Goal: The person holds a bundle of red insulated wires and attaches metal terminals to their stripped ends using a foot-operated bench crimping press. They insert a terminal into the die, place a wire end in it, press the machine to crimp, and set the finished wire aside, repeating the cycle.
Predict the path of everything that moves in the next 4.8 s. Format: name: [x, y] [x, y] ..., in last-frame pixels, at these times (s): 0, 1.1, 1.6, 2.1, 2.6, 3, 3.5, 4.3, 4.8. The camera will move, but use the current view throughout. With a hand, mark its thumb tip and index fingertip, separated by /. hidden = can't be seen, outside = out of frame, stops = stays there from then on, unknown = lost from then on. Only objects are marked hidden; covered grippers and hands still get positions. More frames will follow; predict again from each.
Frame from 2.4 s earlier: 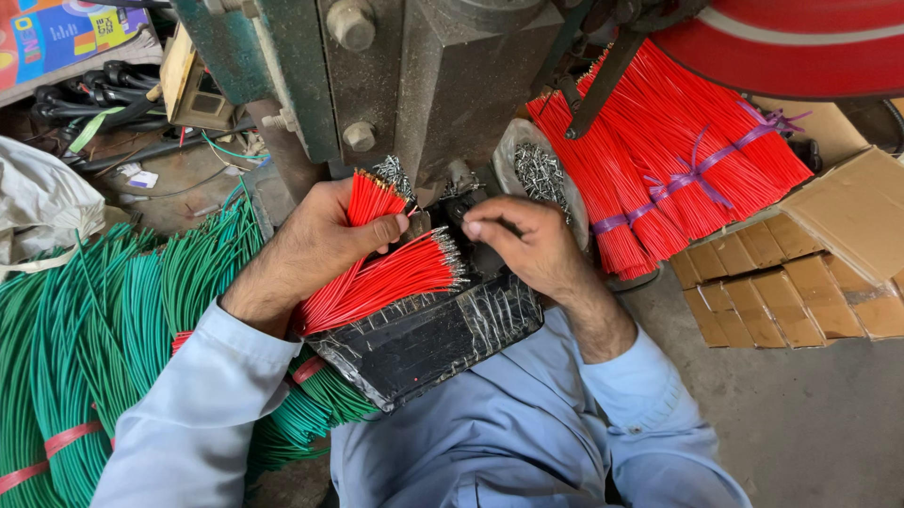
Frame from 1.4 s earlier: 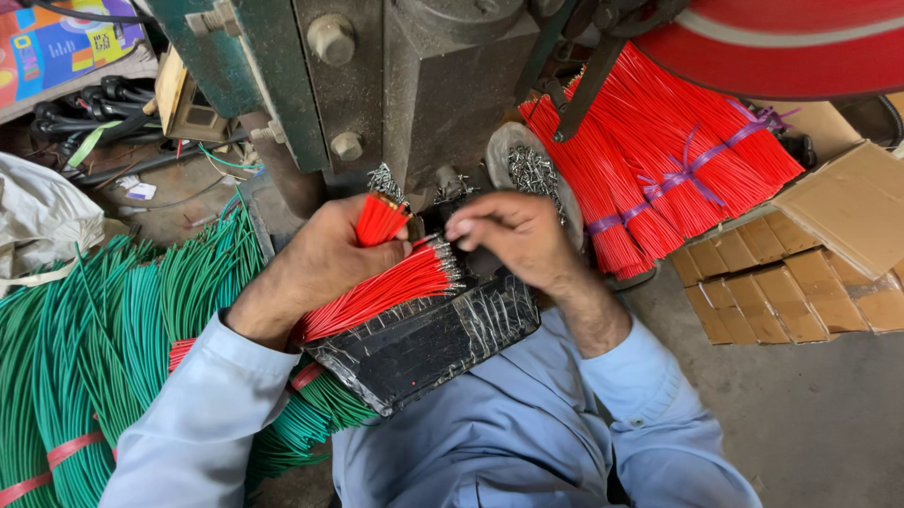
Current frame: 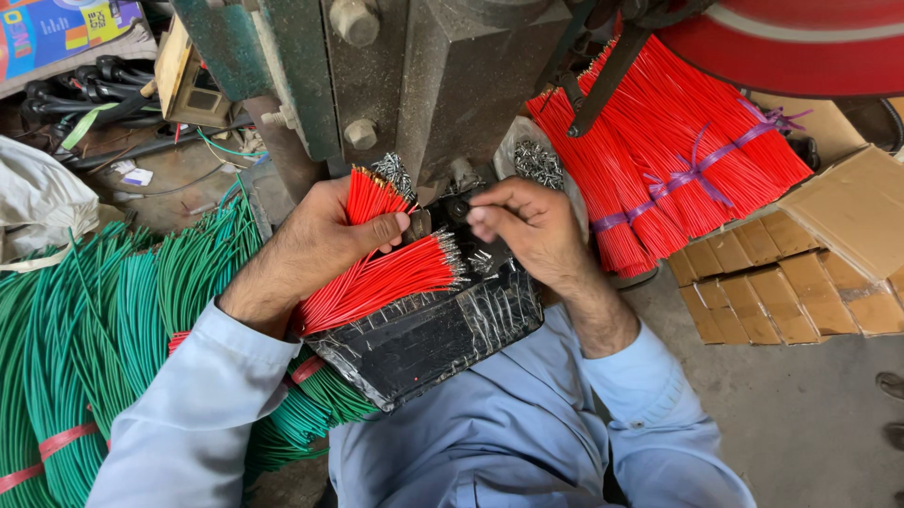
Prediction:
right hand: [479, 213]/[472, 203] [439, 213]/[438, 208] [436, 212]/[437, 210] [491, 255]/[481, 241] [448, 212]/[449, 209] [438, 210]/[435, 205] [481, 243]/[472, 237] [439, 211]/[437, 211] [438, 216]/[433, 211]

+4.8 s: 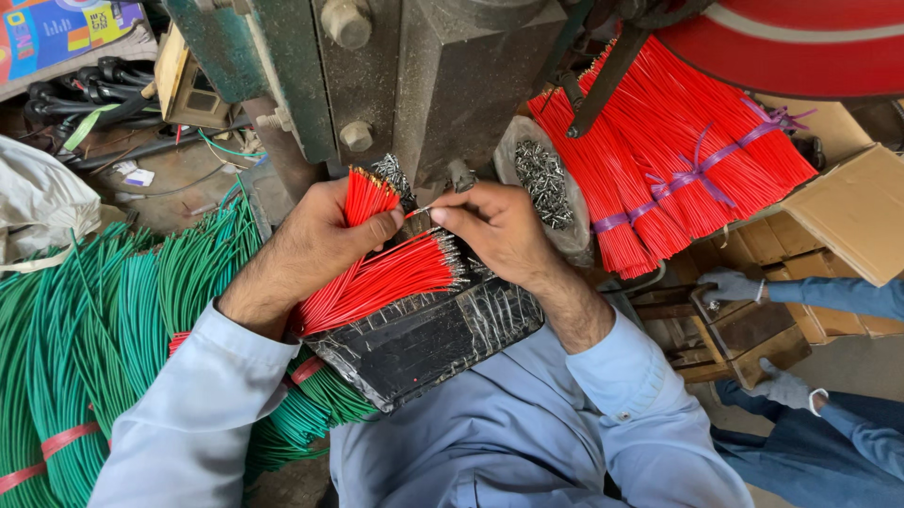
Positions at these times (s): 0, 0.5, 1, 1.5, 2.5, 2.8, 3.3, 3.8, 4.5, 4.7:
left hand: [399, 219]/[402, 217] [404, 224]/[405, 224] [407, 224]/[404, 215] [400, 219]/[399, 222] [409, 228]/[407, 224] [402, 222]/[405, 222] [399, 220]/[404, 211] [409, 242]/[404, 229] [400, 220]/[403, 215] [401, 217]/[407, 210]
right hand: [439, 216]/[434, 211] [480, 269]/[479, 259] [470, 209]/[465, 203] [439, 212]/[437, 210] [485, 254]/[484, 245] [472, 214]/[466, 210] [439, 211]/[439, 209] [467, 235]/[457, 226] [446, 212]/[442, 206] [439, 209]/[439, 207]

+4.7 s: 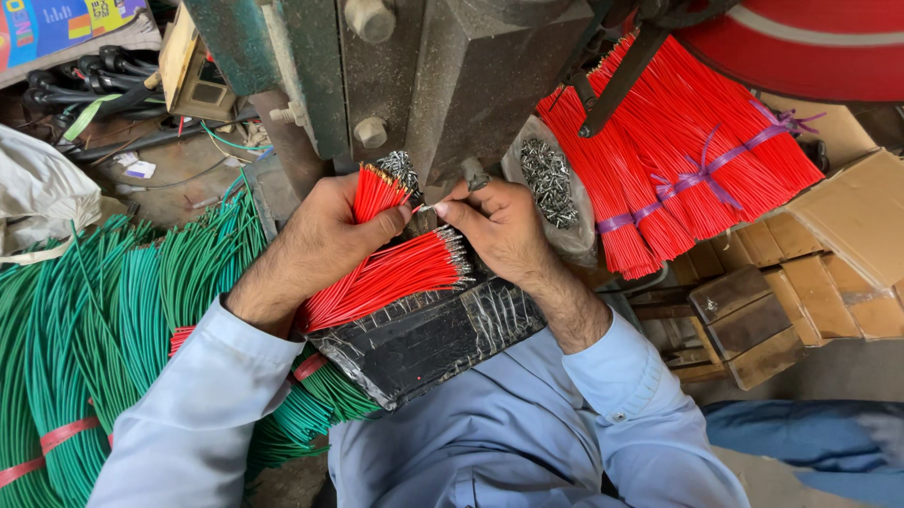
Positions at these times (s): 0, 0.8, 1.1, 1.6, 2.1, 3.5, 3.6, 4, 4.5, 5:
left hand: [405, 214]/[412, 207] [411, 216]/[411, 219] [408, 219]/[406, 215] [404, 213]/[408, 207] [403, 214]/[405, 210] [405, 217]/[406, 210] [404, 216]/[402, 212] [413, 240]/[413, 233] [412, 224]/[407, 216] [405, 212]/[405, 206]
right hand: [443, 207]/[443, 205] [519, 271]/[515, 255] [496, 228]/[489, 223] [444, 208]/[442, 205] [441, 210]/[439, 205] [442, 210]/[439, 205] [444, 210]/[445, 209] [471, 237]/[461, 227] [488, 234]/[473, 223] [440, 209]/[439, 208]

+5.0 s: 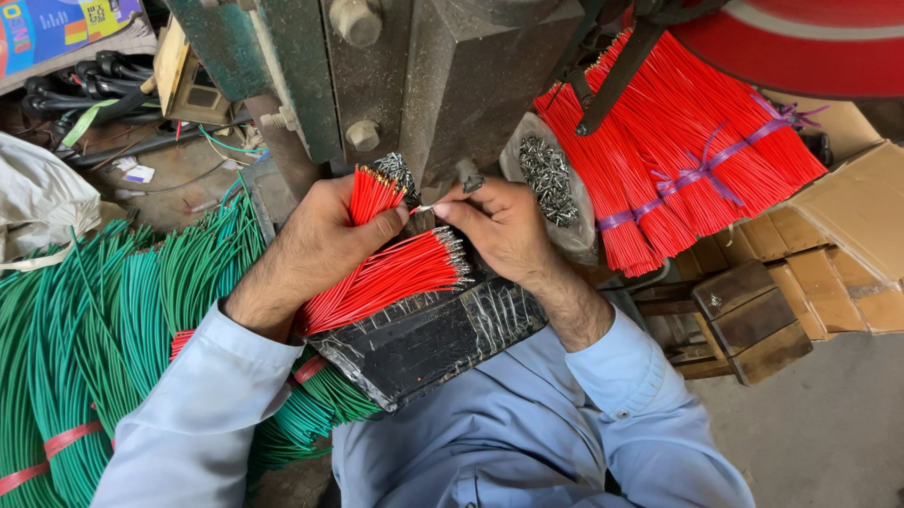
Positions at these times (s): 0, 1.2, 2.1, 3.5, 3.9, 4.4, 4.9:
right hand: [440, 209]/[438, 208] [548, 194]/[541, 182] [513, 248]/[498, 238] [442, 209]/[440, 207] [441, 208]/[445, 208] [479, 237]/[474, 229] [490, 253]/[491, 246]

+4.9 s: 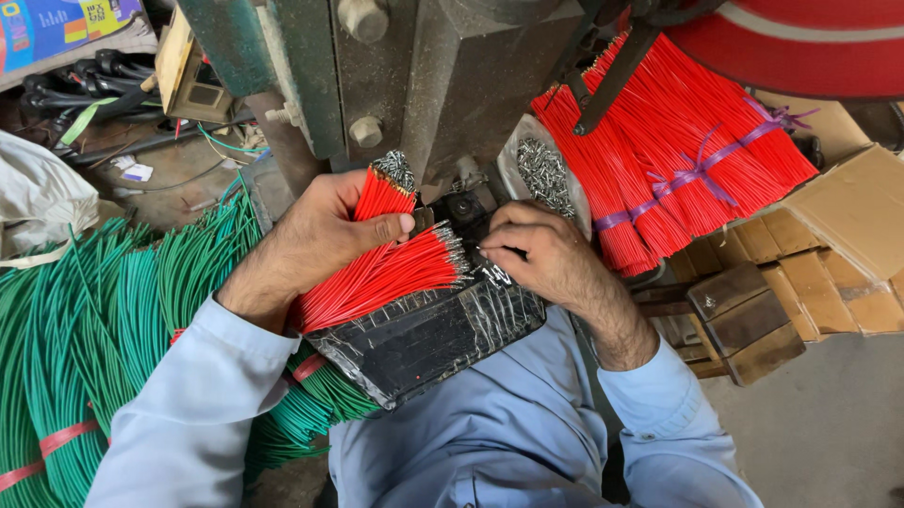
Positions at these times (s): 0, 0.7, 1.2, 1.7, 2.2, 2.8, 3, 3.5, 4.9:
right hand: [488, 253]/[489, 245] [445, 207]/[444, 203] [438, 208]/[434, 202] [478, 266]/[477, 256] [453, 209]/[448, 198] [437, 209]/[436, 207] [437, 209]/[439, 206] [474, 230]/[468, 220] [438, 208]/[436, 202]

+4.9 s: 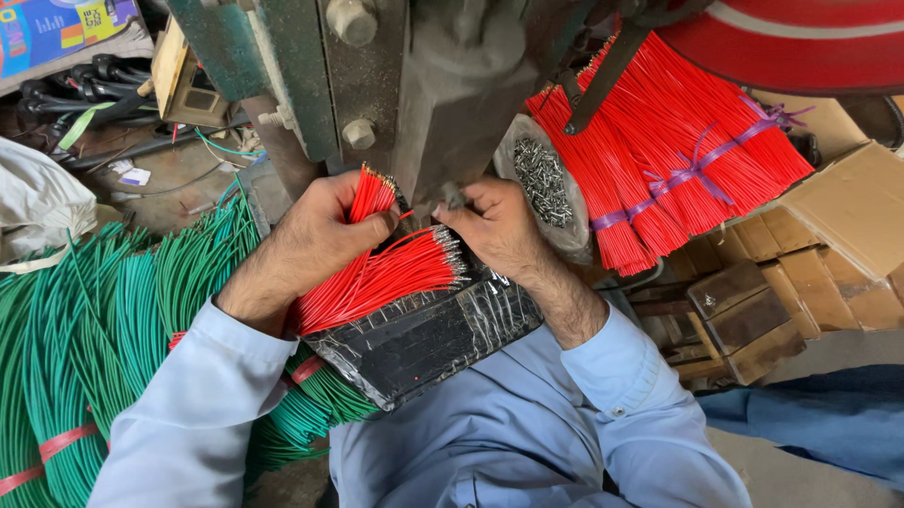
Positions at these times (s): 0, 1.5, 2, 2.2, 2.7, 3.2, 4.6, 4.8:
right hand: [436, 209]/[434, 203] [438, 209]/[434, 206] [440, 218]/[436, 211] [481, 248]/[475, 236] [467, 222]/[465, 212] [438, 210]/[435, 205] stops

